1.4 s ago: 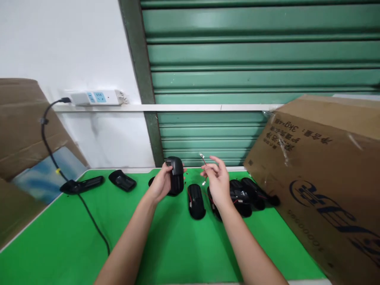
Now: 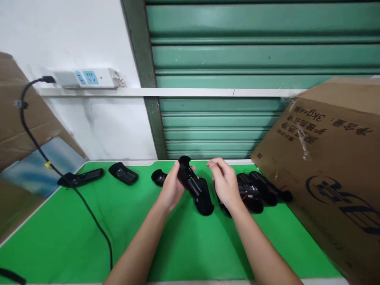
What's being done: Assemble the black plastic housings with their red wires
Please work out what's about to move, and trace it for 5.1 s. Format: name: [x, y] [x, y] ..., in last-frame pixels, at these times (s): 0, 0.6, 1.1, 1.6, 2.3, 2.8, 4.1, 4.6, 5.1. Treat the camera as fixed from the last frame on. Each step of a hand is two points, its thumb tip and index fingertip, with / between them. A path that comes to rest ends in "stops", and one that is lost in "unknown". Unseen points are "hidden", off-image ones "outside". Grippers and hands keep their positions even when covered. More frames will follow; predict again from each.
black plastic housing with red wire: [189, 177] [195, 172] [195, 174] [193, 176] [193, 175] [191, 176] [193, 183] [188, 185] [182, 178]
left hand: [178, 160]/[189, 163] [192, 172]/[190, 163] [196, 178]/[192, 165] [198, 180]/[194, 167] [198, 179]/[194, 167] [198, 179]/[194, 169] [194, 177]/[198, 169] [193, 171]/[194, 169] [188, 170]/[183, 165]
right hand: [209, 164]/[207, 169] [203, 168]/[202, 168] [198, 172]/[196, 172] [199, 174]/[194, 175] [198, 174]/[193, 174] [197, 175]/[192, 176] [206, 168]/[205, 167] [200, 172]/[197, 172] [197, 180]/[193, 184]

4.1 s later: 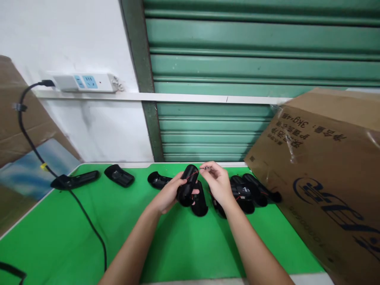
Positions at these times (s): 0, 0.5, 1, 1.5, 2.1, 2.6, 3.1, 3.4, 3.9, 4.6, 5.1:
black plastic housing with red wire: [188, 184] [183, 186] [177, 180] [188, 181] [184, 178] [185, 179] [185, 179] [184, 178] [184, 176] [188, 180] [186, 179]
left hand: [189, 178]/[193, 171] [188, 172]/[189, 171] [183, 172]/[179, 166] [191, 188]/[189, 167] [188, 183]/[187, 163] [189, 184]/[188, 164] [188, 183]/[189, 166] [185, 183]/[184, 164] [185, 183]/[185, 163] [189, 187]/[189, 167] [186, 185]/[188, 167]
right hand: [201, 170]/[199, 169] [195, 173]/[192, 173] [192, 181]/[188, 186] [193, 173]/[190, 173] [190, 180]/[187, 169] [192, 181]/[188, 170] [191, 180]/[185, 176] [191, 180]/[185, 180] [189, 182]/[185, 183] [185, 186]/[188, 163] [186, 183]/[189, 162]

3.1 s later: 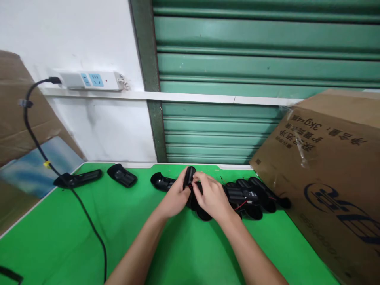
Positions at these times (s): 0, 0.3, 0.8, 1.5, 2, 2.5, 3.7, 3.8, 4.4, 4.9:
black plastic housing with red wire: [189, 180] [188, 180] [189, 178] [193, 182] [191, 181] [194, 180] [189, 181] [179, 174] [171, 173] [166, 175]
left hand: [193, 185]/[194, 167] [190, 184]/[188, 165] [189, 185]/[190, 164] [194, 189]/[193, 168] [191, 186]/[193, 169] [192, 183]/[195, 168] [190, 177]/[188, 162] [177, 172]/[177, 158] [167, 167]/[174, 165] [165, 166]/[169, 167]
right hand: [196, 182]/[190, 177] [195, 182]/[189, 181] [194, 184]/[189, 185] [190, 188]/[193, 164] [191, 185]/[194, 163] [194, 185]/[195, 162] [219, 174]/[214, 180] [223, 178]/[225, 190] [242, 172]/[249, 192] [193, 194]/[192, 186]

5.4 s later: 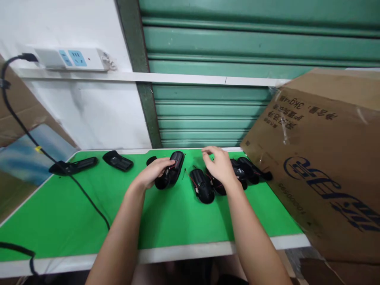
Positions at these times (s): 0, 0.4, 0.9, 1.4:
black plastic housing with red wire: [171, 170] [198, 181] [200, 183] [206, 174]
black plastic housing with red wire: [202, 186] [202, 186] [202, 186] [219, 196]
bunch of wired black housings: [242, 173] [242, 173] [228, 175] [244, 179]
left hand: [177, 161]/[175, 167] [202, 171]/[194, 183] [204, 175]/[199, 176] [212, 165]/[210, 167]
right hand: [206, 152]/[202, 152] [248, 153]/[253, 153] [230, 167]/[242, 159] [238, 175]/[239, 167]

